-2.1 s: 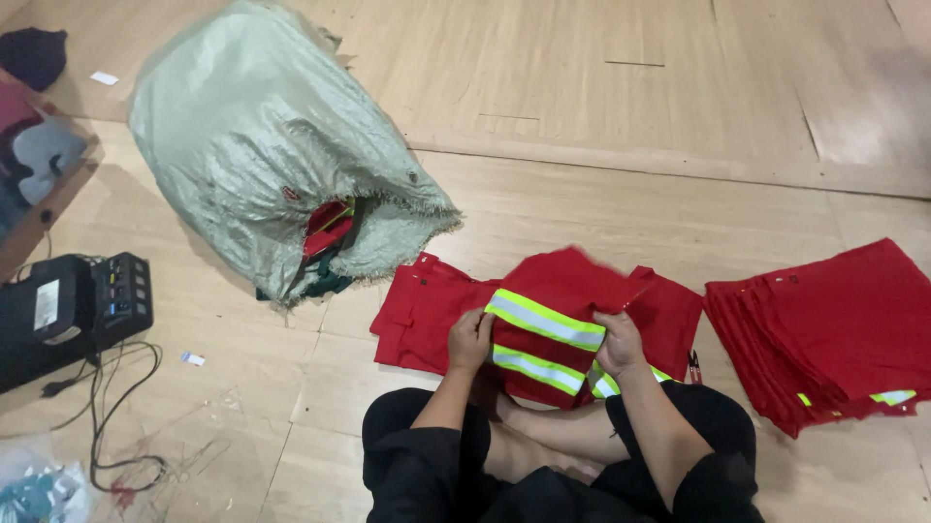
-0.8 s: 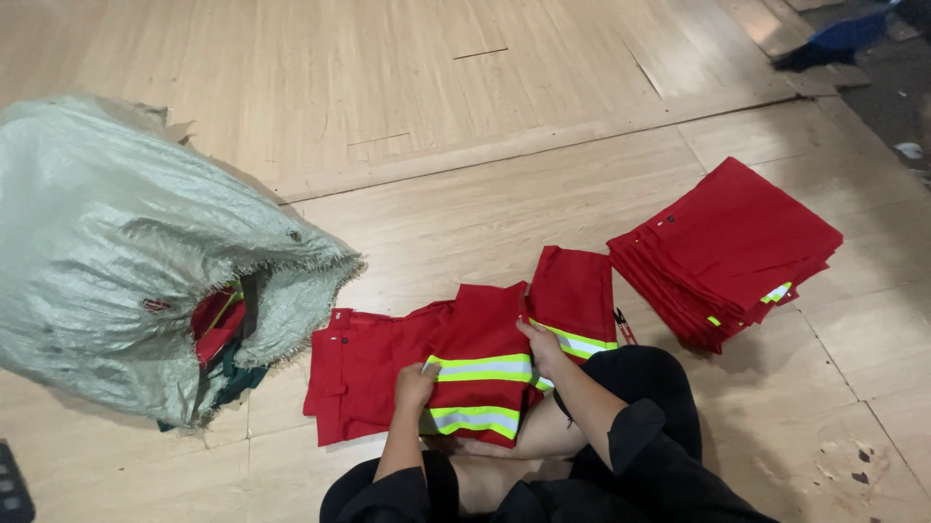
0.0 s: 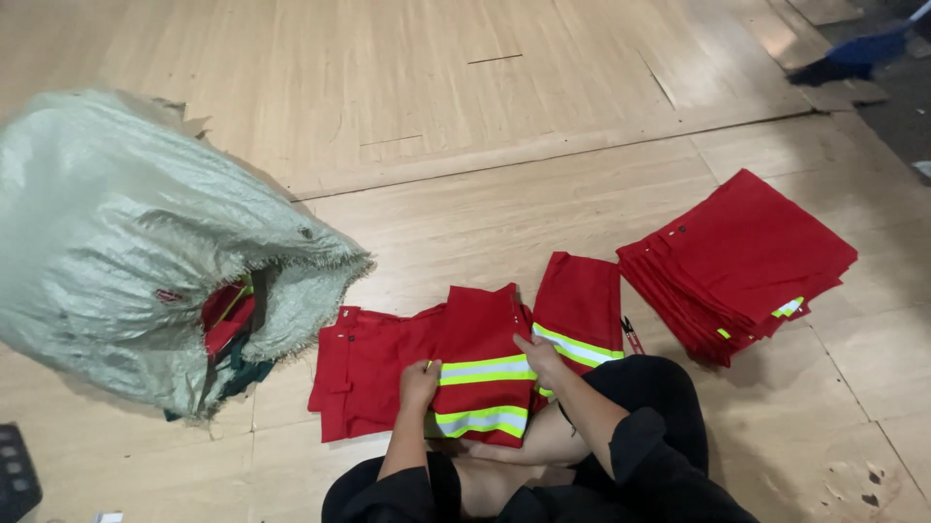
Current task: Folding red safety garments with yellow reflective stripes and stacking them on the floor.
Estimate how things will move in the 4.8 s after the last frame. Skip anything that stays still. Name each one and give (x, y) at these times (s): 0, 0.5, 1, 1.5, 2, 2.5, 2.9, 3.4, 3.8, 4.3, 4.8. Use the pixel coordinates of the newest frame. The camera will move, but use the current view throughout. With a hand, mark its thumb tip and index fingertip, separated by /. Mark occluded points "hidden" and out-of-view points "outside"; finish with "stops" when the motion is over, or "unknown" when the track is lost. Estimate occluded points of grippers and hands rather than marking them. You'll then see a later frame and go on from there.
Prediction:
left hand: (441, 360)/(438, 367) (431, 354)/(429, 358) (439, 361)/(429, 362) (436, 361)/(434, 359) (445, 363)/(429, 368) (436, 359)/(431, 361) (437, 362)/(426, 361) (441, 356)/(432, 361) (429, 359)/(431, 352) (427, 349)/(421, 347) (431, 344)/(427, 342)
right hand: (498, 334)/(518, 337) (523, 329)/(521, 336) (499, 345)/(504, 338) (499, 333)/(512, 333) (494, 346)/(503, 343) (495, 348)/(499, 330) (493, 350)/(496, 343) (493, 352)/(495, 344) (500, 367)/(494, 345) (494, 341)/(492, 342) (489, 347)/(488, 347)

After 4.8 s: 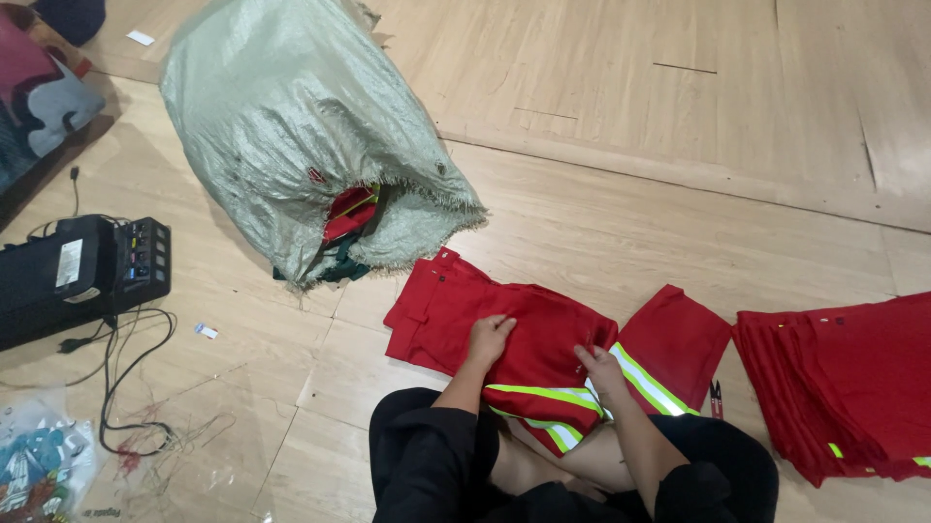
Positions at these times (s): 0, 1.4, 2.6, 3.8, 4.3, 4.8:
red safety trousers with reflective stripes: (547, 352) (554, 340) (577, 354) (568, 345) stops
left hand: (514, 318)/(510, 315) (552, 357)/(547, 358) (555, 363)/(535, 363) (544, 360)/(534, 363) (539, 372)/(532, 363) (542, 368)/(532, 367)
right hand: (574, 346)/(571, 345) (558, 349)/(566, 357) (761, 333)/(761, 357) (719, 337)/(726, 330) (734, 339)/(746, 332) (736, 336)/(738, 331)

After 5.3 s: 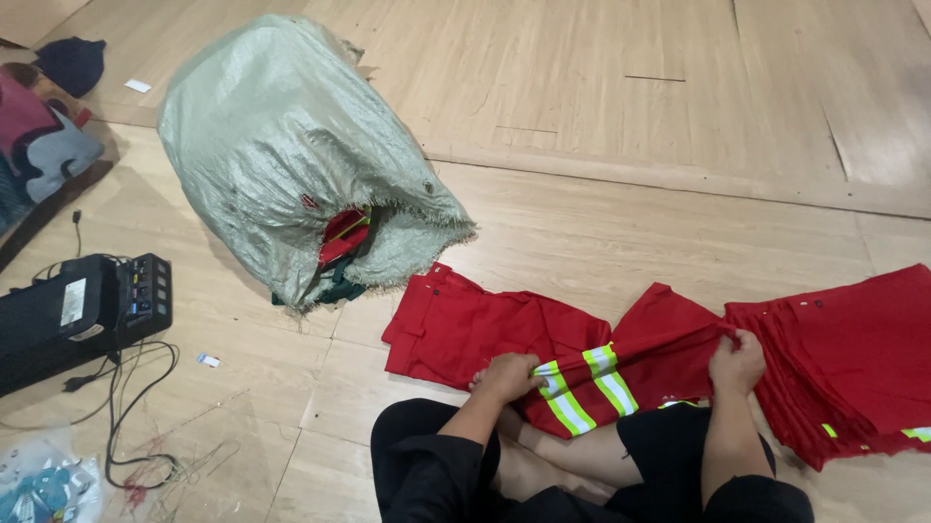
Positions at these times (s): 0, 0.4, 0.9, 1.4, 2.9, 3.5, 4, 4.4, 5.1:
left hand: (544, 382)/(530, 375) (550, 387)/(538, 385) (567, 384)/(560, 379) (559, 373)/(544, 370) (498, 332)/(493, 333) (482, 328)/(477, 331) (480, 338)/(477, 348) (446, 317)/(420, 309) (499, 361)/(490, 353)
right hand: (728, 335)/(732, 331) (744, 340)/(745, 332) (589, 373)/(592, 358) (608, 374)/(610, 369) (675, 338)/(675, 333) (671, 338)/(675, 334) (668, 338)/(673, 334) (679, 338)/(680, 333) (713, 349)/(713, 343)

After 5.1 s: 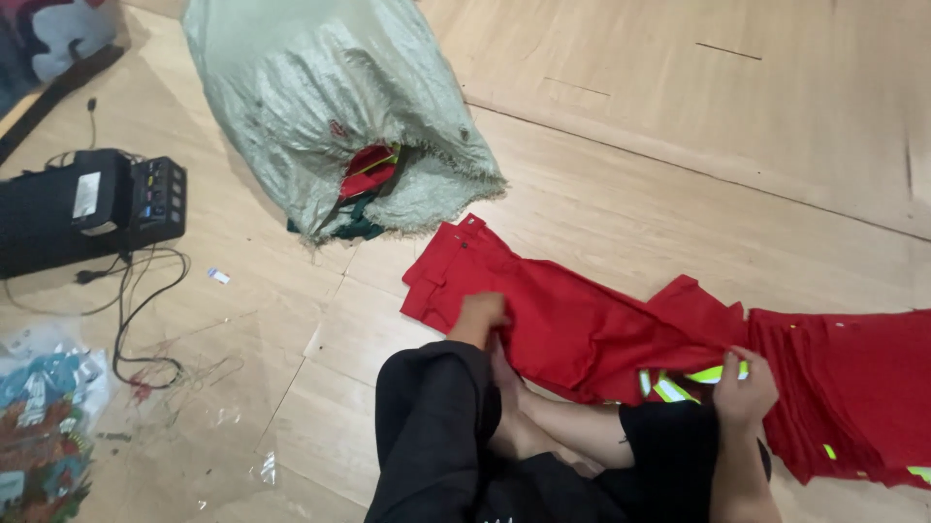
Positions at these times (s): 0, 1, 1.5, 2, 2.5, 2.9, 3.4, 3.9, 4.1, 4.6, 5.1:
red safety trousers with reflective stripes: (582, 331) (581, 305) (606, 311) (607, 323) (596, 325) (613, 337) (655, 359) (642, 344) (623, 336) (611, 347) (608, 344)
left hand: (510, 324)/(501, 316) (443, 277)/(418, 269) (496, 279)/(504, 285) (513, 302)/(507, 295) (522, 316)/(532, 293) (471, 307)/(470, 297) (506, 319)/(506, 308) (519, 321)/(518, 317) (508, 310)/(507, 316) (527, 338)/(527, 329) (523, 345)/(520, 345)
right hand: (734, 352)/(736, 346) (589, 334)/(587, 324) (519, 358)/(528, 320) (559, 307)/(567, 291) (537, 302)/(540, 297) (584, 309)/(589, 302) (578, 315)/(581, 305) (547, 333)/(554, 327) (556, 332)/(563, 332) (560, 344)/(560, 332) (709, 405)/(723, 404)

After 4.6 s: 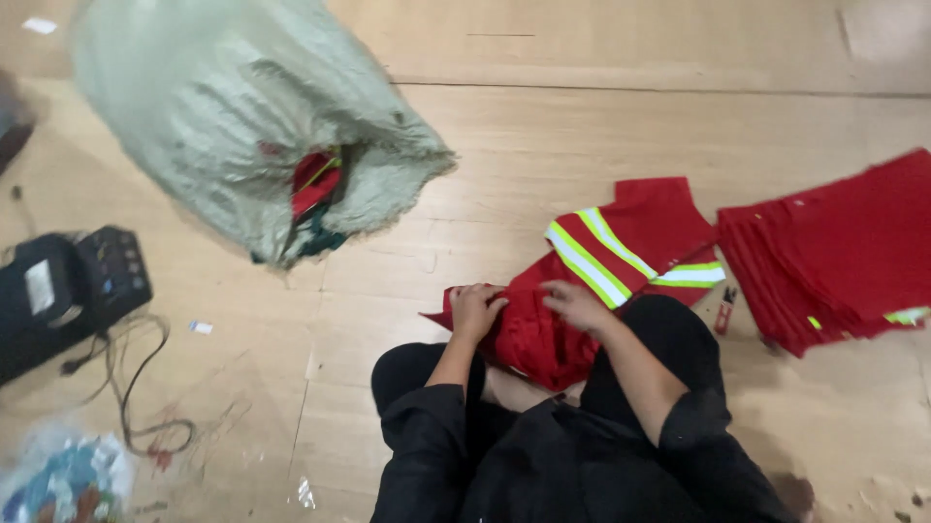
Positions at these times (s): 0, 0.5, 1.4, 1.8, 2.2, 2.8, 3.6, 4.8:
red and black thread snips: (724, 309) (736, 301) (545, 315) (571, 314) (538, 347) (562, 310) (550, 308) (643, 269)
left hand: (508, 299)/(505, 290) (507, 306)/(505, 306) (482, 291)/(487, 297) (472, 306)/(455, 297) (484, 288)/(447, 294) (471, 290)/(457, 290) (531, 319)/(510, 297) (477, 312)/(468, 299)
right hand: (540, 296)/(539, 283) (701, 309)/(714, 305) (531, 324)/(532, 297) (553, 314)/(557, 307) (527, 367)/(526, 356) (545, 315)/(547, 303) (525, 318)/(535, 310) (622, 259)/(625, 251)

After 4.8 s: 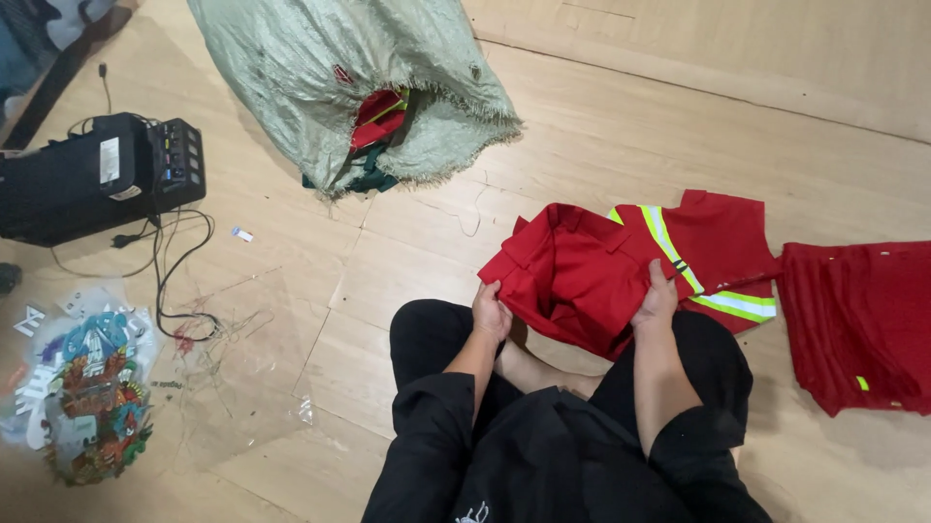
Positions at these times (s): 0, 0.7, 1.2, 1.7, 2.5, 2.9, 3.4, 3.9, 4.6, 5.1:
red and black thread snips: (676, 270) (584, 312) (593, 305) (595, 302) (633, 286) (615, 288) (611, 288) (611, 289) hidden hidden
left hand: (498, 279)/(492, 265) (500, 271)/(514, 272) (559, 327)/(557, 316) (585, 344)/(568, 346) (512, 281)/(523, 289) (500, 267)/(488, 261) (496, 265)/(499, 229) (514, 254)/(522, 211) (307, 334)/(273, 343) (406, 257)/(400, 246)
right hand: (657, 259)/(662, 253) (568, 314)/(569, 307) (582, 312)/(588, 305) (574, 302)/(589, 312) (607, 286)/(618, 288) (578, 292)/(603, 282) (578, 291)/(589, 287) (588, 293)/(591, 293) (581, 282)/(621, 277) (523, 237)/(539, 215)

